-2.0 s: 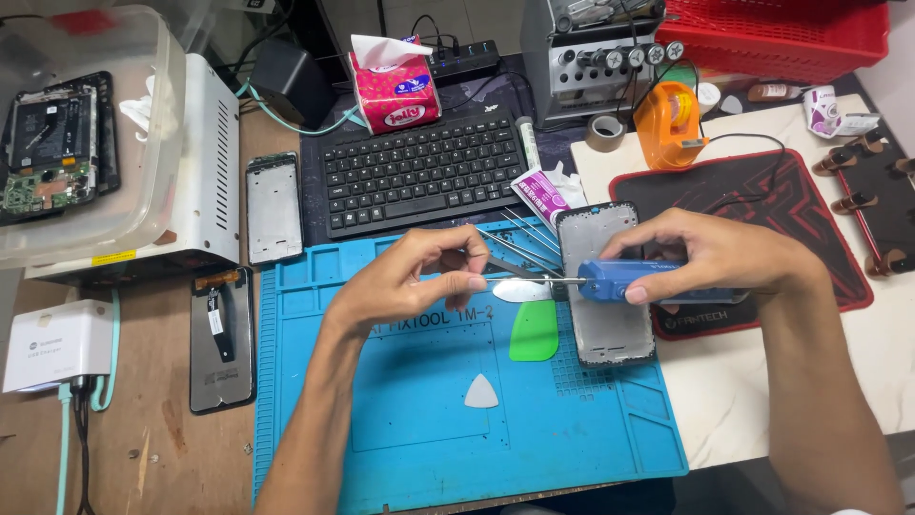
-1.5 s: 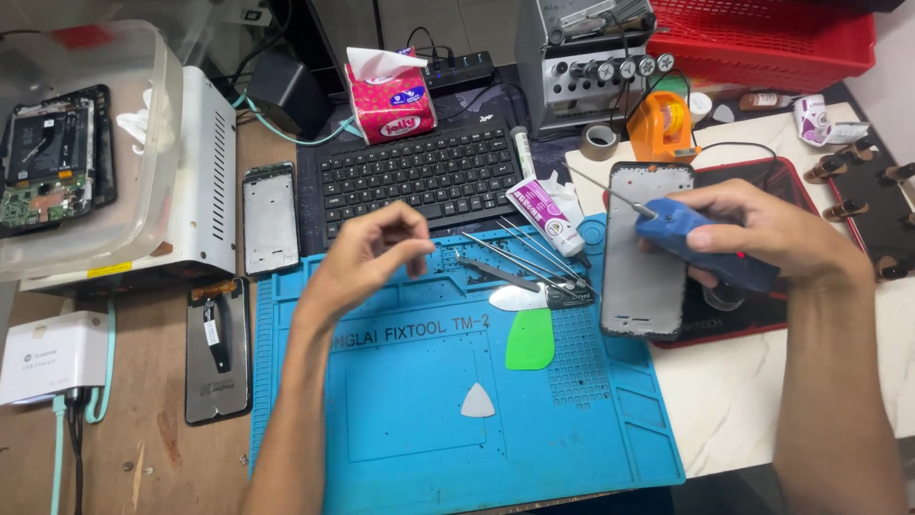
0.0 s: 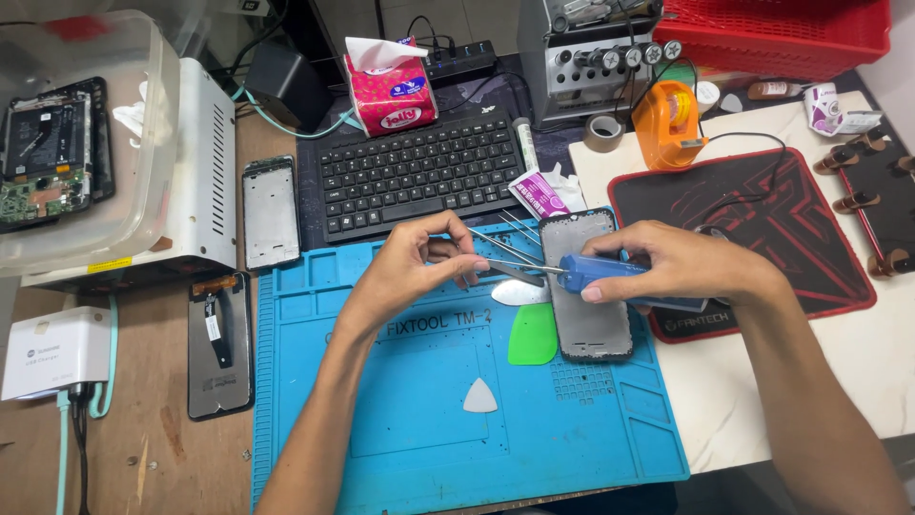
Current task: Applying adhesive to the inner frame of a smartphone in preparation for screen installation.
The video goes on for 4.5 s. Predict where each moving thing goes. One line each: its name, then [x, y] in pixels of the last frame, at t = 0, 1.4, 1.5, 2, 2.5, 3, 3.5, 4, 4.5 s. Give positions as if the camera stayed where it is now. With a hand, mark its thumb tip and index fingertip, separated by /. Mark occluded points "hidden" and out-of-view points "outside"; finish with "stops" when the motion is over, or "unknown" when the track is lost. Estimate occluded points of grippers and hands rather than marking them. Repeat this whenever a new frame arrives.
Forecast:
black smartphone frame with grey metal plate: [585, 285] [602, 302] [602, 304] [614, 272] [554, 262] [526, 258] [338, 176] [388, 181] [406, 186]
blue electric glue remover tool with metal rod: [615, 280] [630, 294] [631, 295] [657, 256] [592, 257] [576, 258] [574, 247] [566, 258] [567, 259]
left hand: [487, 265]/[466, 259] [487, 301]/[464, 297] [486, 305]/[465, 303] [435, 245]/[432, 254] [477, 248]/[454, 261] [543, 304]/[556, 290] [352, 192]/[385, 152] [372, 219]/[437, 172] [390, 235]/[449, 222]
right hand: [582, 294]/[595, 300] [619, 316]/[608, 312] [619, 318]/[609, 314] [650, 271]/[614, 263] [579, 266]/[562, 262] [562, 268]/[546, 250] [543, 269]/[547, 215] [541, 280]/[544, 231] [540, 284]/[545, 234]

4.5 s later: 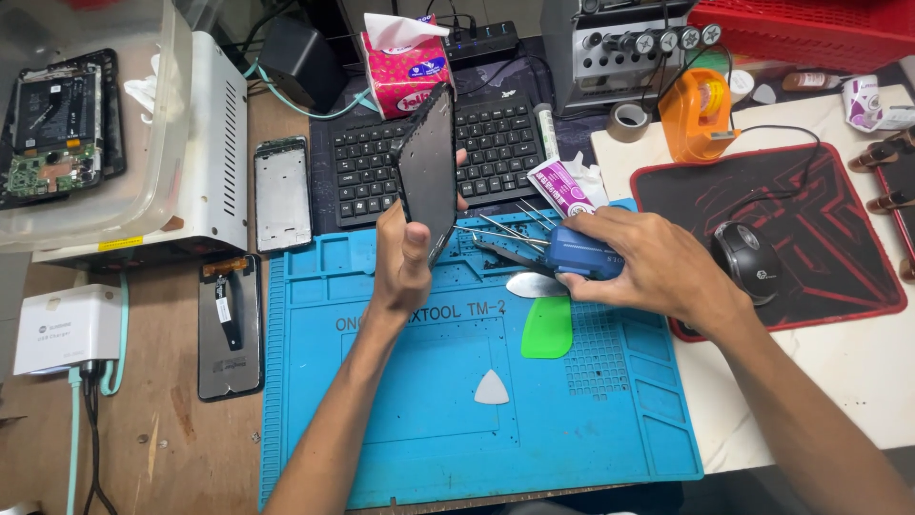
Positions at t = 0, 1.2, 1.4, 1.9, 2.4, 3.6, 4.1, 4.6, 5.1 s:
black smartphone frame with grey metal plate: [429, 173] [432, 176] [435, 176] [441, 178] [454, 180] [445, 187] [446, 188] [443, 187] [450, 192]
blue electric glue remover tool with metal rod: [589, 255] [589, 256] [588, 258] [587, 264] [587, 266] [588, 279] stops
left hand: [412, 225]/[470, 212] [415, 236]/[471, 215] [418, 236]/[474, 213] [421, 236]/[475, 193] [440, 236]/[484, 198] [392, 177]/[494, 181] [388, 183]/[496, 189] stops
right hand: [560, 279]/[566, 227] [563, 280]/[568, 230] [562, 281]/[566, 231] [559, 290]/[561, 242] [560, 293]/[561, 249] [560, 310]/[554, 260] [566, 314]/[559, 264] [564, 313]/[554, 263] [561, 316]/[551, 266]

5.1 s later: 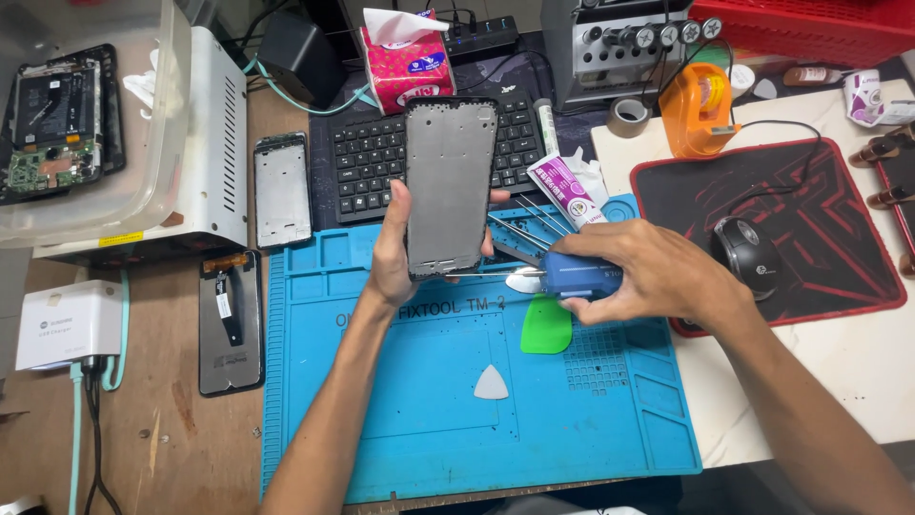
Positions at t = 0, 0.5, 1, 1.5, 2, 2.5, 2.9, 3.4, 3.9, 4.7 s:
black smartphone frame with grey metal plate: [449, 186] [432, 178] [397, 166] [376, 164] [384, 169] [380, 167] [389, 166] [439, 179] stops
blue electric glue remover tool with metal rod: [586, 276] [578, 287] [585, 269] [582, 258] [580, 264] [587, 251] [592, 250] [596, 264] stops
left hand: [389, 173]/[501, 179] [375, 180]/[492, 173] [349, 183]/[459, 145] [338, 199]/[434, 139] [356, 216]/[436, 147] [353, 211]/[435, 144] [360, 207]/[441, 146] [396, 177]/[474, 167] [398, 181]/[484, 184] [395, 181]/[482, 181]
right hand: [560, 311]/[551, 261] [557, 320]/[544, 272] [560, 304]/[556, 255] [556, 285]/[550, 235] [554, 292]/[549, 242] [560, 277]/[559, 225] [566, 279]/[566, 225] [578, 294]/[570, 254] stops

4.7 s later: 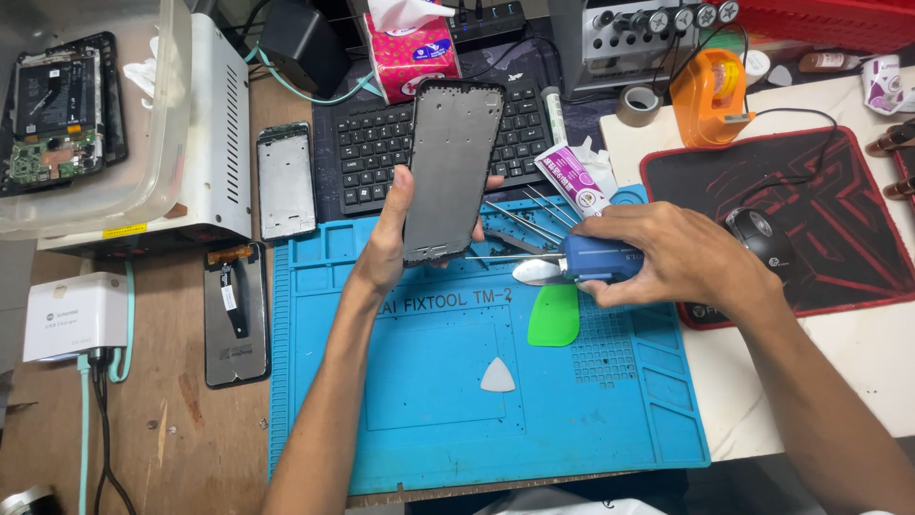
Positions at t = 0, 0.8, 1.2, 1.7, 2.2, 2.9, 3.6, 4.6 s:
black smartphone frame with grey metal plate: [452, 170] [452, 171] [451, 171] [451, 170] [443, 168] [548, 235] [555, 269] [585, 289]
blue electric glue remover tool with metal rod: [606, 259] [606, 259] [606, 259] [606, 258] [602, 263] [595, 254] [594, 269] [618, 277]
left hand: [403, 171]/[491, 172] [405, 173]/[487, 164] [404, 170]/[487, 162] [402, 170]/[492, 169] [392, 167]/[485, 161] [534, 259]/[530, 235] [476, 200]/[472, 196] [468, 245]/[461, 248]
right hand: [588, 288]/[581, 250] [590, 288]/[579, 249] [589, 289]/[581, 248] [589, 289]/[584, 251] [587, 294]/[580, 259] [582, 247]/[551, 220] [568, 270]/[546, 258] [596, 291]/[569, 274]

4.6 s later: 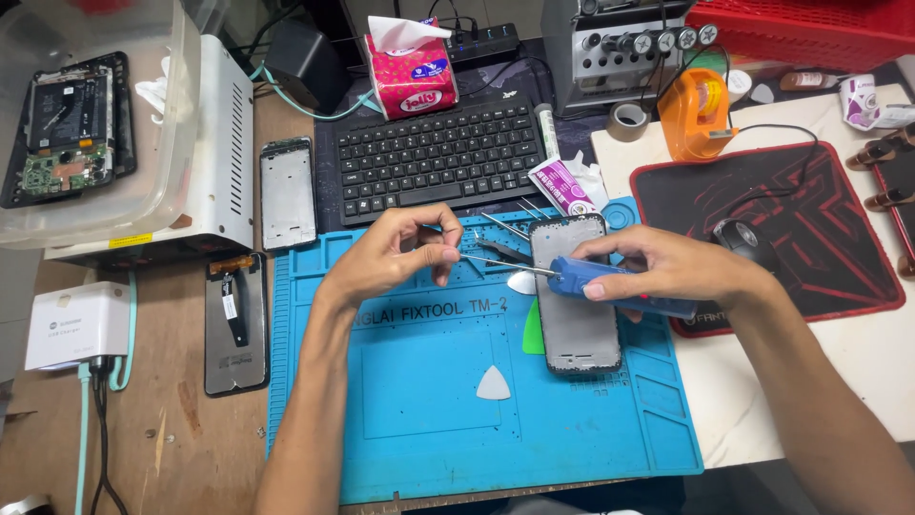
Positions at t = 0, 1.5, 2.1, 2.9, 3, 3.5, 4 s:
black smartphone frame with grey metal plate: [576, 295] [547, 252] [391, 165] [428, 174] [431, 176] [437, 179] [440, 180]
blue electric glue remover tool with metal rod: [608, 283] [594, 259] [600, 232] [595, 255] stops
left hand: [462, 252]/[455, 255] [517, 232]/[543, 231] [431, 181]/[433, 142] [379, 167]/[481, 162] [382, 168]/[483, 167] [388, 171]/[487, 173] [398, 182]/[468, 162]
right hand: [586, 296]/[561, 281] [590, 252]/[557, 249] [576, 252]/[569, 201] [568, 287]/[565, 231] [568, 288]/[565, 235] [570, 289]/[564, 238] [580, 290]/[565, 237]

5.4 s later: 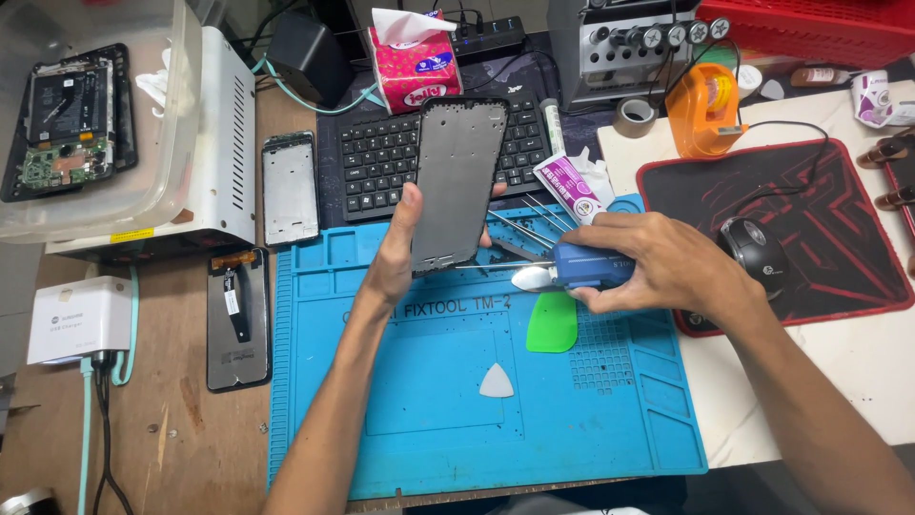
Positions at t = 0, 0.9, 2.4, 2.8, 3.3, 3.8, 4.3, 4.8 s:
left hand: [404, 184]/[496, 180] [413, 183]/[505, 191] [413, 188]/[506, 181] [417, 189]/[510, 186] [416, 189]/[509, 180] [411, 190]/[501, 173] [416, 192]/[501, 174] [420, 194]/[502, 176]

